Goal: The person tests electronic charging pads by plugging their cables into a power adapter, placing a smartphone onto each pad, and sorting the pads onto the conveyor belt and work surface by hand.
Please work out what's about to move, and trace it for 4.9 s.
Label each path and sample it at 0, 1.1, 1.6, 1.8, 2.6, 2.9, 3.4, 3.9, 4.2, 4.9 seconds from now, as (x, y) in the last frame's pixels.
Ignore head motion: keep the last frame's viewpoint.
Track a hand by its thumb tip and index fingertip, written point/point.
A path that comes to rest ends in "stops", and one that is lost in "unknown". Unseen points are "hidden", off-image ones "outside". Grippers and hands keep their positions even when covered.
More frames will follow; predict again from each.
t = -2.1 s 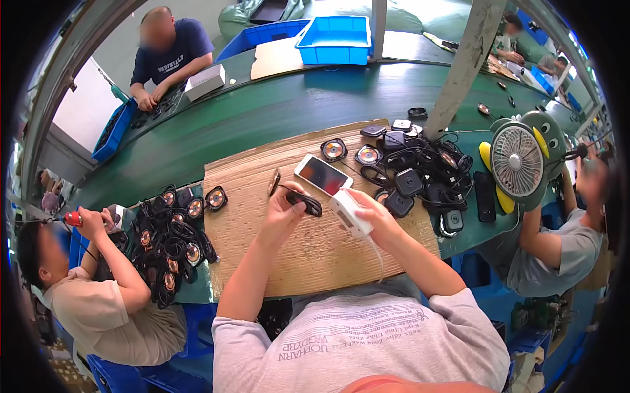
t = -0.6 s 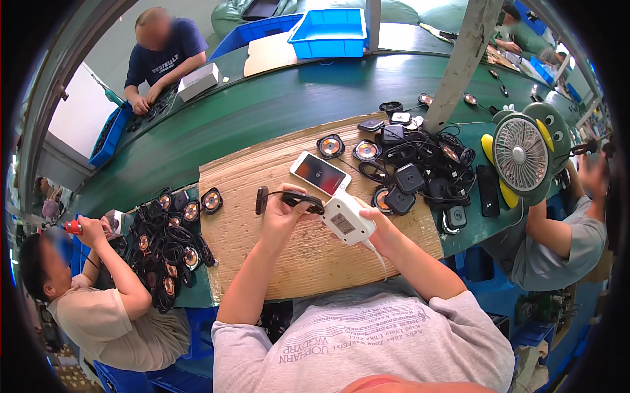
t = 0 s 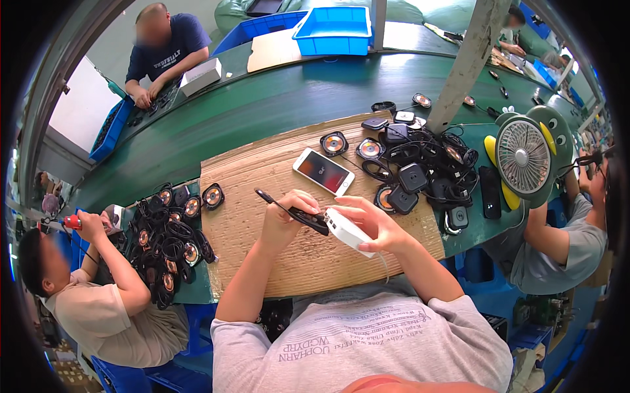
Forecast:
white smartphone: (324, 172) (321, 172) (301, 156) (271, 169) (276, 173) stops
white power adapter: (350, 231) (348, 246) stops
black charging pad with cable: (265, 196) (284, 176) (281, 170) (268, 177) hidden hidden hidden hidden hidden hidden
shiny charging pad with cable: (421, 100) (421, 100) (421, 100) (421, 100) (367, 105) hidden hidden hidden hidden hidden
shiny charging pad with cable: (469, 100) (469, 100) (469, 100) (469, 100) (469, 100) (469, 100) (430, 84) (411, 103) hidden hidden
left hand: (314, 217)/(312, 214) (261, 187)/(275, 182) (262, 176)/(275, 171) (261, 181)/(270, 178) stops
right hand: (359, 248)/(338, 197) (334, 197)/(329, 174) (311, 183)/(315, 167) (285, 178)/(286, 158) (359, 106)/(370, 97) (374, 91)/(385, 78) (405, 94)/(417, 88) (389, 112)/(400, 112) (398, 122)/(400, 119) (363, 97)/(362, 86)

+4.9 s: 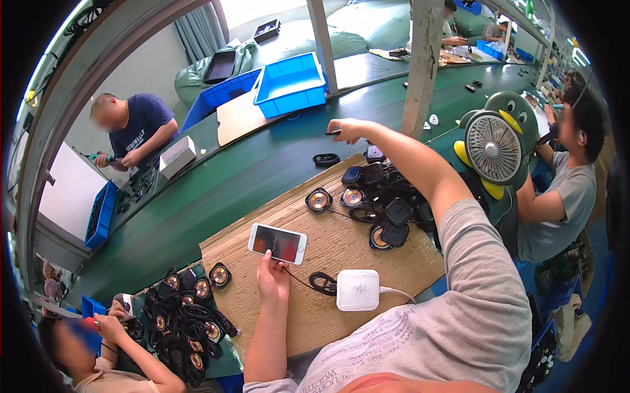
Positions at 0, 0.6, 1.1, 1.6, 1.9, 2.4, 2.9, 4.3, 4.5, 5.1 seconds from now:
white smartphone: (277, 243) (279, 242) (288, 237) (281, 240) (290, 235) (314, 221) stops
white power adapter: (357, 290) (357, 290) (357, 290) (357, 290) (357, 290) (357, 290) (356, 293) (361, 292) (359, 292) (353, 259)
black charging pad with cable: hidden hidden hidden hidden hidden (277, 255) (265, 266) hidden hidden hidden
black charging pad with copper coil: (335, 133) (306, 165) (270, 152) (248, 170) stops
left hand: (266, 253)/(272, 250) (268, 253)/(273, 249) (274, 249)/(279, 247) (276, 249)/(279, 245) (283, 247)/(285, 241) (278, 256)/(280, 254) (253, 262)/(252, 267) (304, 254)/(306, 248) (303, 253)/(300, 247) (318, 260)/(312, 258)
right hand: (334, 145)/(330, 134) (328, 161)/(325, 150) (250, 129)/(244, 127) (307, 258)/(285, 226) (319, 259)/(297, 220) (330, 259)/(312, 226) (355, 311)/(340, 282) (320, 241)/(309, 222) (360, 302)/(348, 274) (358, 281)/(351, 251)

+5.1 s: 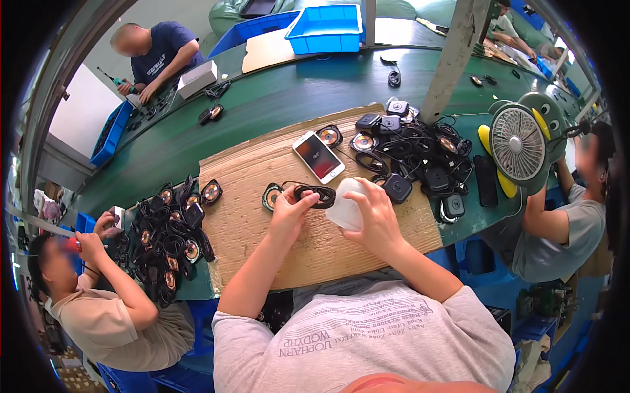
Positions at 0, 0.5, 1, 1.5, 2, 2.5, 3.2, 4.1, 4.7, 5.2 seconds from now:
white smartphone: (318, 157) (318, 157) (318, 157) (318, 157) (318, 157) (318, 157) (318, 157) (316, 154) (293, 167) (293, 167)
white power adapter: (348, 205) (345, 205) (345, 208) (347, 205) (344, 206) (344, 208) (343, 209) (344, 223) stops
black charging pad with cable: (273, 197) (272, 200) (268, 198) (269, 196) (275, 198) (270, 200) (269, 203) (268, 163) (286, 178) hidden
left hand: (311, 196)/(306, 193) (317, 200)/(309, 200) (312, 196)/(299, 193) (309, 195)/(299, 189) (308, 198)/(309, 193) (315, 197)/(311, 192) (310, 197)/(315, 196) (276, 181)/(272, 166) (296, 193)/(296, 173) (295, 191)/(295, 173)
right hand: (347, 229)/(347, 195) (343, 227)/(346, 204) (343, 230)/(345, 206) (345, 227)/(347, 202) (342, 227)/(342, 209) unknown

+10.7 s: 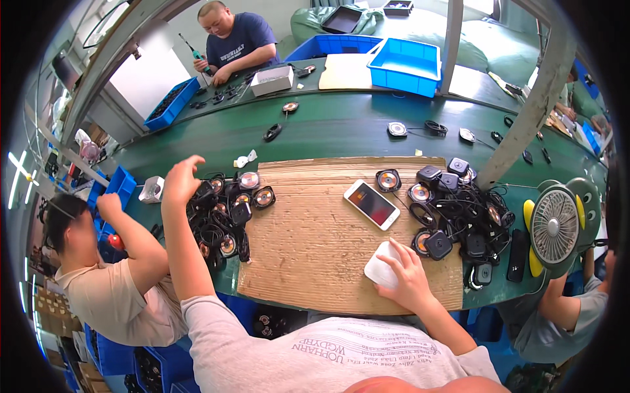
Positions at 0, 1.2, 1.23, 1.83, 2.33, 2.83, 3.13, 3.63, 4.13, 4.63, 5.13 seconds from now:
white power adapter: (386, 265) (383, 263) (384, 262) (376, 245) (378, 256) (382, 258) (383, 261) (389, 260) (390, 265) (384, 276) (378, 274)
black charging pad with cable: hidden (312, 189) (314, 191) (321, 199) (336, 210) (332, 212) (335, 215) (347, 222) (350, 225) (340, 200) (343, 199)
left hand: (199, 181)/(200, 164) (334, 206)/(333, 197) (336, 208)/(335, 199) (346, 226)/(343, 213) (340, 233)/(339, 221) (349, 252)/(350, 242) (349, 254)/(349, 245) (351, 260)/(356, 253) (355, 264)/(362, 251) (327, 207)/(348, 208) (328, 212)/(338, 207)
right hand: (379, 285)/(378, 257) (383, 284)/(383, 253) (383, 284)/(384, 252) (375, 265)/(377, 232) (387, 254)/(373, 243) (391, 266)/(376, 243) (393, 270)/(378, 247) (395, 267)/(382, 249) (392, 271)/(379, 257) (381, 295)/(379, 263) (376, 222)/(378, 204)

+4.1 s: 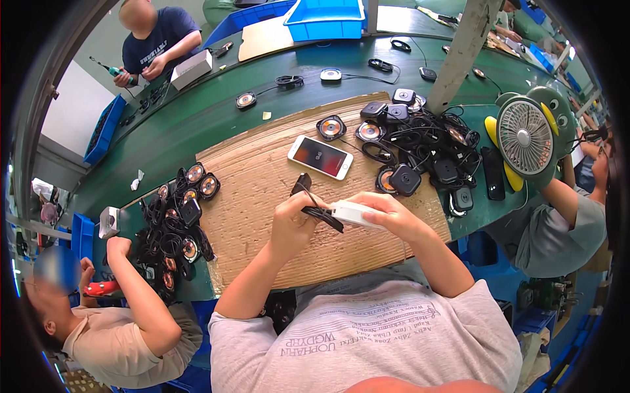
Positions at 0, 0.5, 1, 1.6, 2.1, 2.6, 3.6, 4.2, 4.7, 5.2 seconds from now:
white smartphone: (320, 157) (320, 157) (320, 155) (301, 164) (303, 166) (306, 168) (302, 171) (303, 170) stops
white power adapter: (358, 214) (356, 228) (349, 227) stops
black charging pad with cable: (302, 184) (285, 161) (289, 160) hidden hidden hidden hidden hidden hidden hidden
shiny charging pad with cable: (331, 75) (331, 75) (331, 75) (331, 75) (331, 75) (331, 75) (331, 75) (249, 100) (291, 82) (330, 78)
left hand: (321, 224)/(324, 208) (273, 173)/(295, 167) (278, 179)/(287, 170) (291, 187)/(293, 172) (293, 189)/(294, 177) (290, 186)/(292, 177) (290, 187)/(291, 190) (298, 191)/(301, 190) stops
right hand: (362, 220)/(344, 209) (360, 249)/(346, 216) (332, 175)/(328, 155) (319, 183)/(321, 161) (316, 189)/(316, 164) (315, 190)/(311, 154) (347, 152)/(329, 119) (291, 90)/(292, 85) (337, 62)/(339, 55) (380, 71)/(386, 67)

